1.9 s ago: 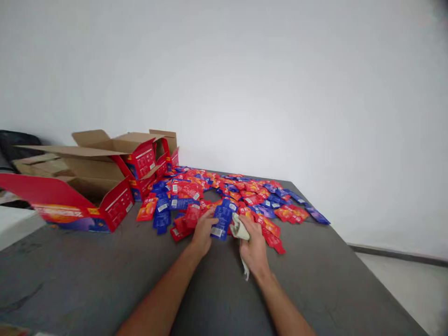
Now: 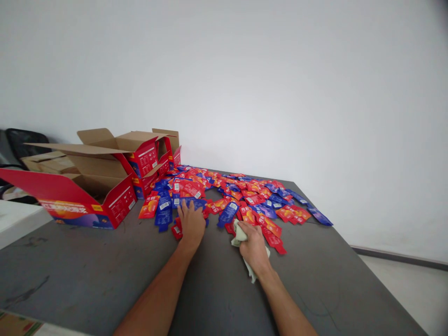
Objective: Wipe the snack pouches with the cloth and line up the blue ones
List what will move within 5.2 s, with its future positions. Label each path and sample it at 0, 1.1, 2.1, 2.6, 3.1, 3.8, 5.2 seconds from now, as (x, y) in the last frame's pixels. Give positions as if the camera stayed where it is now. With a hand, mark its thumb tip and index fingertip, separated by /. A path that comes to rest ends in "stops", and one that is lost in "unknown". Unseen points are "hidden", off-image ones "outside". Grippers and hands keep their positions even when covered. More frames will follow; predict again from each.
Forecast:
pale green cloth: (241, 237) (242, 233) (238, 237) (227, 241) (230, 239) (244, 239) (239, 232)
blue snack pouch: (227, 214) (226, 220) (222, 225) (225, 223) (224, 223) (206, 212) (206, 219)
red snack pouch: hidden hidden hidden hidden hidden (229, 221) (226, 234)
left hand: (202, 214)/(204, 209) (223, 220)/(226, 218) (223, 217)/(223, 211) (224, 214)/(227, 211) (223, 217)/(227, 212) (208, 221)/(211, 216) (230, 223)/(233, 214)
right hand: (247, 241)/(236, 223) (248, 238)/(239, 218) (245, 244)/(230, 224) (233, 246)/(219, 227) (238, 248)/(223, 226) (251, 242)/(239, 224) (246, 239)/(235, 219)

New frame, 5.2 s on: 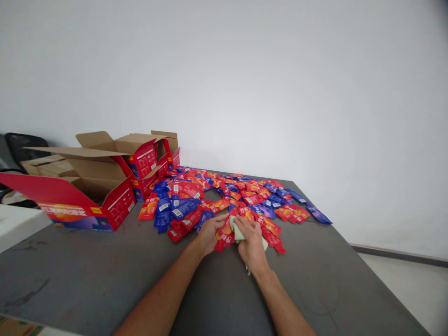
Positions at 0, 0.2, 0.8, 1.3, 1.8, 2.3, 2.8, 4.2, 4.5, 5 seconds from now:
pale green cloth: (238, 232) (237, 232) (233, 237) (229, 237) (236, 234) (233, 242) (235, 240) (239, 231) (230, 238) (228, 242)
red snack pouch: (225, 234) (224, 235) (222, 222) (222, 228) (224, 233) (217, 219) (202, 215) (193, 232) stops
red snack pouch: hidden hidden hidden hidden hidden hidden hidden (219, 203) (224, 215) (220, 218)
left hand: (229, 223)/(232, 214) (231, 225)/(235, 215) (221, 221)/(219, 207) (223, 213)/(231, 216) (227, 215)/(235, 217) (221, 223)/(227, 213) (204, 227)/(211, 218) (216, 203)/(219, 206) (226, 219)/(228, 209) (222, 218)/(228, 210)
right hand: (245, 238)/(233, 219) (245, 240)/(232, 219) (241, 244)/(225, 225) (236, 242)/(222, 223) (244, 241)/(230, 220) (241, 248)/(224, 231) (243, 247)/(227, 230) (248, 240)/(235, 218) (238, 242)/(223, 224) (236, 244)/(217, 230)

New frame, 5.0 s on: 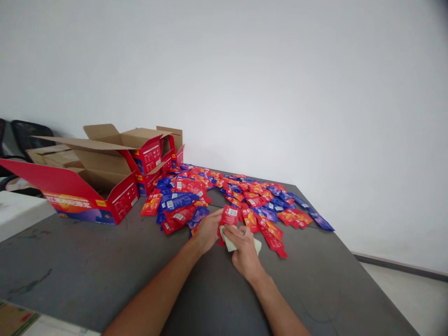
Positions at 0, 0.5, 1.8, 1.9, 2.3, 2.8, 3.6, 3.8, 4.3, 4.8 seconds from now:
pale green cloth: (231, 244) (235, 237) (238, 239) (243, 238) (249, 237) (255, 241) (243, 240) (233, 243) (237, 239) (242, 237)
red snack pouch: (229, 219) (223, 223) (223, 216) (221, 216) (212, 215) (207, 222) stops
red snack pouch: hidden hidden hidden hidden hidden (248, 221) (229, 224) (231, 222) (230, 235) (228, 225)
left hand: (227, 218)/(233, 211) (225, 218)/(223, 206) (225, 225)/(229, 211) (220, 227)/(225, 215) (214, 226)/(218, 215) (236, 231)/(240, 222) (226, 224)/(226, 211) (227, 235)/(236, 212) (226, 238)/(238, 214) (225, 220)/(223, 206)
right hand: (239, 246)/(221, 230) (242, 240)/(231, 222) (245, 248)/(232, 225) (250, 246)/(240, 224) (254, 242)/(248, 222) (255, 235)/(258, 224) (245, 238)/(240, 220) (236, 244)/(227, 225) (243, 243)/(230, 223) (244, 235)/(240, 219)

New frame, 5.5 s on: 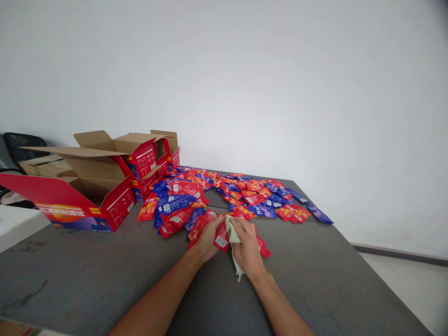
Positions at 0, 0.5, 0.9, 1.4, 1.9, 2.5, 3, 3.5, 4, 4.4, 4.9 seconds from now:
pale green cloth: (234, 238) (226, 245) (246, 243) (244, 249) (245, 240) (235, 236) (227, 245) (236, 239) (229, 240) (230, 240) (234, 240)
red snack pouch: (223, 235) (225, 223) (214, 217) (201, 224) stops
red snack pouch: hidden hidden (229, 221) (231, 233) (232, 222) (224, 234) (231, 222) (223, 224) (227, 236) (226, 234) (227, 232)
left hand: (226, 216)/(231, 219) (225, 216)/(230, 214) (219, 223)/(223, 214) (231, 246)/(243, 225) (228, 227)/(231, 214) (226, 214)/(234, 214) (224, 214)/(232, 216) (224, 220)/(221, 208) (222, 213)/(233, 215) (228, 223)/(230, 215) (227, 222)/(232, 212)
right hand: (240, 238)/(229, 219) (231, 251)/(214, 233) (249, 234)/(244, 217) (246, 244)/(237, 224) (248, 231)/(243, 217) (242, 237)/(232, 217) (232, 249)/(216, 232) (240, 237)/(232, 221) (236, 242)/(223, 224) (238, 244)/(223, 225) (238, 239)/(227, 223)

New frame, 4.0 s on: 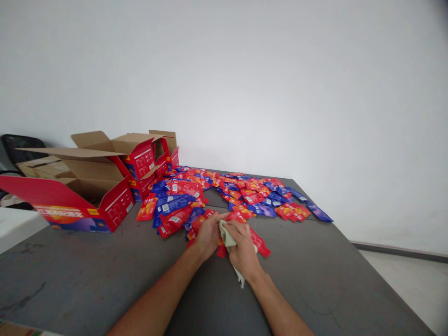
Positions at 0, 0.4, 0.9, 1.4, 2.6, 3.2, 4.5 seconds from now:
pale green cloth: (228, 239) (229, 240) (233, 240) (245, 241) (246, 241) (242, 234) (228, 240)
red snack pouch: (225, 235) (224, 233) (225, 231) (217, 215) (199, 221) stops
red snack pouch: hidden hidden hidden (231, 220) (229, 216) (229, 232) (220, 232)
left hand: (221, 213)/(232, 214) (227, 222)/(229, 214) (226, 222)/(231, 211) (219, 222)/(221, 213) (223, 219)/(226, 225) (229, 231)/(235, 215) (223, 214)/(228, 219)
right hand: (235, 241)/(222, 223) (237, 243)/(222, 224) (236, 238)/(226, 223) (248, 236)/(243, 221) (250, 238)/(243, 223) (246, 233)/(240, 214) (235, 241)/(222, 222)

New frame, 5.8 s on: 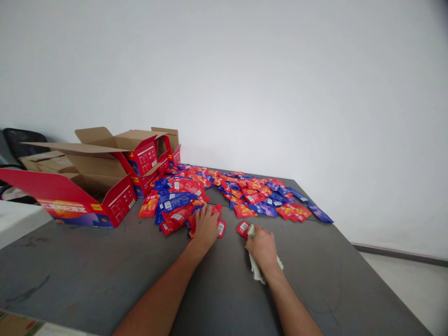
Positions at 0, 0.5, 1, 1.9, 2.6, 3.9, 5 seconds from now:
pale green cloth: (254, 254) (249, 252) (246, 235) (234, 237) (237, 236) (258, 247) (262, 250)
red snack pouch: (246, 230) (240, 239) (233, 229) (233, 218) (226, 221) (224, 216) (212, 217)
left hand: (216, 224)/(222, 215) (236, 247)/(246, 223) (231, 223)/(234, 220) (231, 233)/(234, 213) (228, 219)/(225, 207) (226, 215)/(228, 209) unknown
right hand: (255, 239)/(252, 233) (251, 241)/(243, 228) (251, 232)/(245, 215) (242, 242)/(227, 223) (240, 233)/(235, 218) (251, 241)/(239, 224) (203, 251)/(216, 219)

